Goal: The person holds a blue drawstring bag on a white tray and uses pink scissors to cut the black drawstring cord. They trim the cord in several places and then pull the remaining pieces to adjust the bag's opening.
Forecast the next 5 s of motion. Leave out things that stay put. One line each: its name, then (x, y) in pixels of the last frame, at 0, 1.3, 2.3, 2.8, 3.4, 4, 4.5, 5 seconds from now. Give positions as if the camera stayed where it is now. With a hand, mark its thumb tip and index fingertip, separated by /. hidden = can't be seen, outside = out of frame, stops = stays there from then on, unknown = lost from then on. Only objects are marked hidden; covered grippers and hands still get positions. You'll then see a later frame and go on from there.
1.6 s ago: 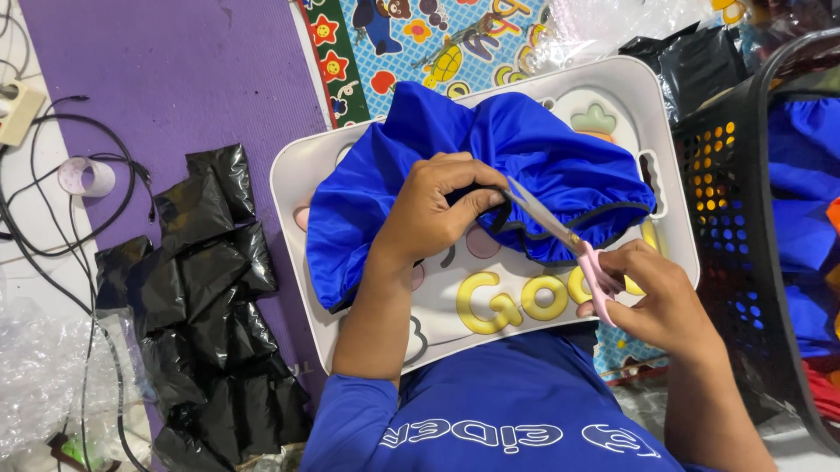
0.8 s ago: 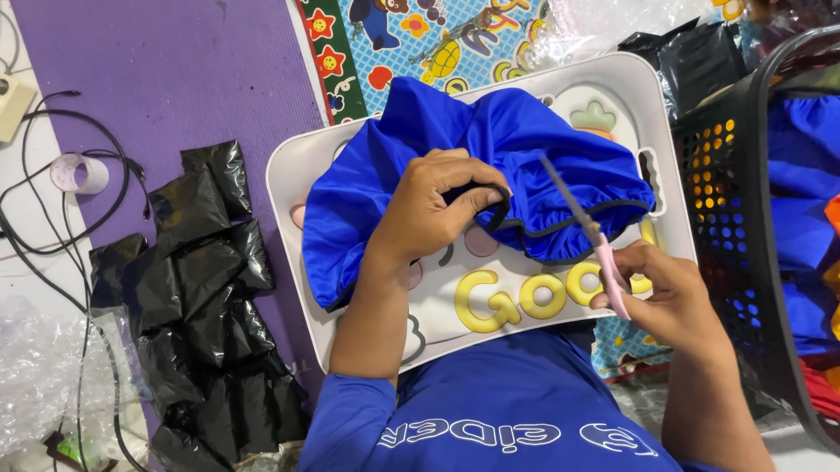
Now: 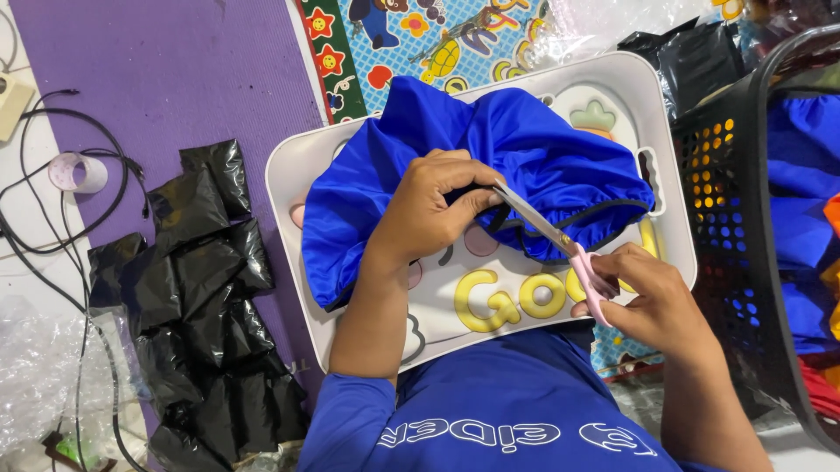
pink-handled scissors: (571, 246) (575, 242) (569, 251) (566, 256) (597, 227) (679, 234) (664, 238) (672, 234)
left hand: (498, 201)/(506, 189) (497, 201)/(506, 194) (492, 212)/(504, 202) (495, 222)/(501, 220) (500, 207)/(508, 187) (483, 194)/(475, 182) (486, 201)/(499, 188) (492, 200)/(488, 185)
right hand: (575, 313)/(587, 272) (581, 315)/(591, 279) (587, 315)/(594, 277) (585, 321)/(592, 285) (594, 295)/(605, 262) (679, 292)/(699, 277) (667, 293)/(686, 277) (679, 280)/(694, 264)

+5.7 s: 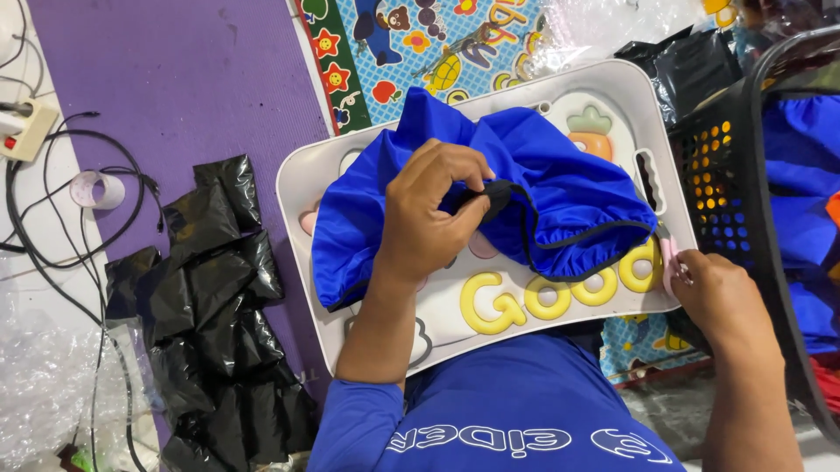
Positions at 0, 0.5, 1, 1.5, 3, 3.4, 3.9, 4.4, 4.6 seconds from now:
blue fabric bag with black trim: (492, 151) (491, 168) (500, 158) (512, 150) (524, 161) (533, 166) (531, 164) (525, 178) (526, 178)
left hand: (482, 200)/(476, 191) (489, 208)/(484, 176) (511, 202)/(529, 175) (505, 193)/(516, 197) (512, 188)/(522, 190) (517, 197)/(524, 198) (506, 198)/(510, 174) (487, 185)/(493, 170) (488, 182)/(505, 164)
right hand: (676, 275)/(683, 266) (686, 265)/(700, 254) (531, 191)/(528, 183) (548, 171)/(537, 169) (561, 163)/(550, 172) (564, 191)/(563, 171) (656, 202)/(666, 190) (665, 282)/(693, 273) (657, 288)/(681, 273)

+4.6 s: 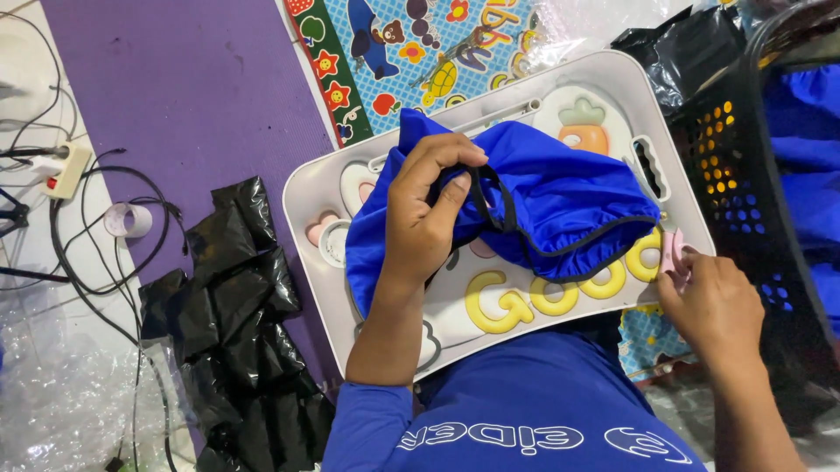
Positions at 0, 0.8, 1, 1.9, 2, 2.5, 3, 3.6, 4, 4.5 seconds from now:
blue fabric bag with black trim: (504, 177) (500, 176) (500, 174) (501, 165) (502, 164) (502, 167) (489, 170) (501, 203) (501, 207) (491, 199)
pink-handled scissors: (669, 239) (735, 228) (622, 227) (536, 226) (535, 225) (532, 228) (595, 181) (607, 76) (564, 85) (571, 205)
left hand: (467, 184)/(481, 165) (464, 177)/(483, 153) (462, 175)/(484, 152) (457, 162)/(491, 151) (457, 162)/(491, 151) (454, 165)/(492, 155) (456, 163)/(466, 114) (500, 188)/(501, 157) (502, 182)/(506, 174) (478, 171)/(484, 155)
right hand: (669, 276)/(693, 260) (684, 300)/(700, 274) (597, 307)/(622, 274) (547, 288)/(561, 258) (547, 288)/(560, 260) (550, 289)/(558, 266) (552, 261)/(573, 233) (533, 169)/(566, 153) (516, 165)/(542, 148) (572, 273)/(598, 235)

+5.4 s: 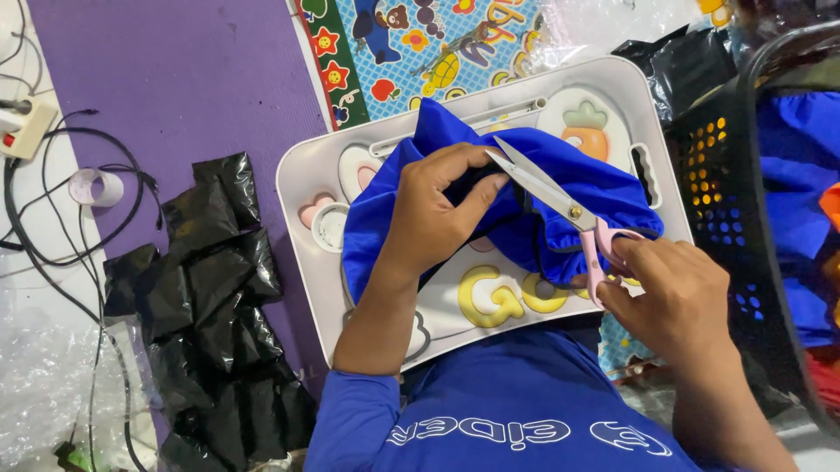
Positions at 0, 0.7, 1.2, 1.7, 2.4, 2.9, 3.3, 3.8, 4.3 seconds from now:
pink-handled scissors: (580, 216) (575, 222) (623, 105) (589, 152) (634, 125) (609, 143) (604, 232) (604, 216) (617, 211)
left hand: (500, 187)/(502, 167) (498, 179)/(497, 154) (508, 200)/(512, 179) (480, 169)/(482, 141) (503, 174)/(496, 138) (502, 177)/(484, 130) (501, 173)/(488, 128) (499, 179)/(489, 125) (498, 176)/(486, 116)
right hand: (609, 281)/(616, 250) (591, 285)/(602, 254) (539, 203)/(576, 163) (511, 211)/(552, 189) (536, 184)/(581, 171) (539, 219)/(574, 192) (601, 269)/(625, 252) (615, 252)/(641, 239) (635, 243)/(665, 240)

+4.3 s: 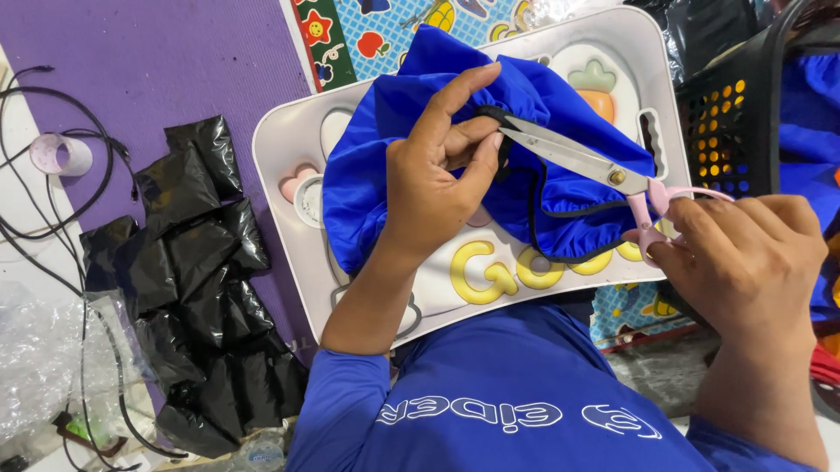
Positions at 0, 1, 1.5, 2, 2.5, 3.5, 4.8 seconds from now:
blue fabric bag with black trim: (509, 157) (438, 118) (413, 137) (411, 153) (410, 167) (411, 157) (408, 178)
pink-handled scissors: (623, 180) (698, 184) (625, 195) (589, 159) stops
left hand: (498, 142)/(487, 71) (301, 139)/(282, 109) (428, 169)/(404, 138) (449, 226)/(449, 184) (436, 207)/(432, 200) (451, 205)/(447, 200) (438, 216)/(448, 213)
right hand: (641, 215)/(674, 211) (685, 240)/(706, 223) (638, 241)/(644, 225) (531, 213)/(546, 201) (492, 197)/(494, 200) (484, 190)/(481, 197) (471, 187)/(470, 202)

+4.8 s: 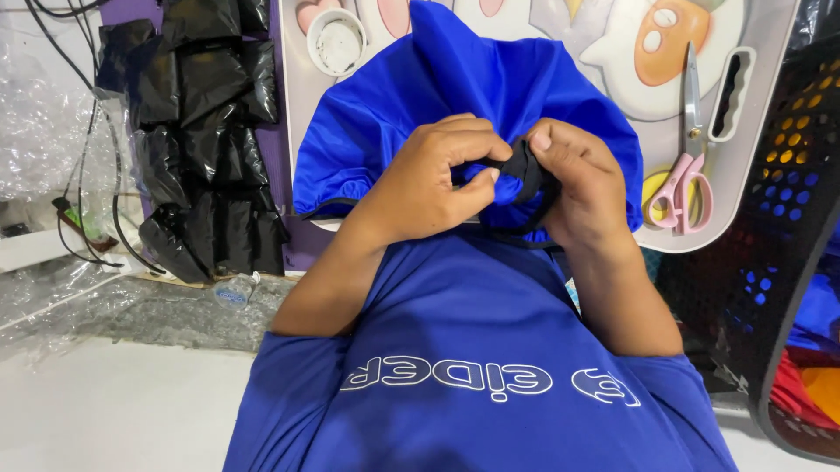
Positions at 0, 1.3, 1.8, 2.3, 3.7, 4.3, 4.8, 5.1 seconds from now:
blue fabric bag with black trim: (470, 108) (467, 105) (471, 102) (466, 98) (484, 88) (482, 87) (485, 87) (490, 87)
left hand: (493, 173)/(507, 175) (491, 160)/(494, 177) (493, 171)/(499, 170) (504, 167)/(504, 168) (510, 150)/(510, 135) (523, 141)/(525, 136) (520, 142)/(520, 141) (521, 150)/(524, 138)
right hand: (541, 141)/(532, 160) (525, 141)/(522, 167) (524, 142)/(522, 166) (517, 141)/(527, 133) (534, 140)/(538, 143) (536, 126)/(541, 122) (526, 139)/(535, 135) (545, 132)/(544, 139)

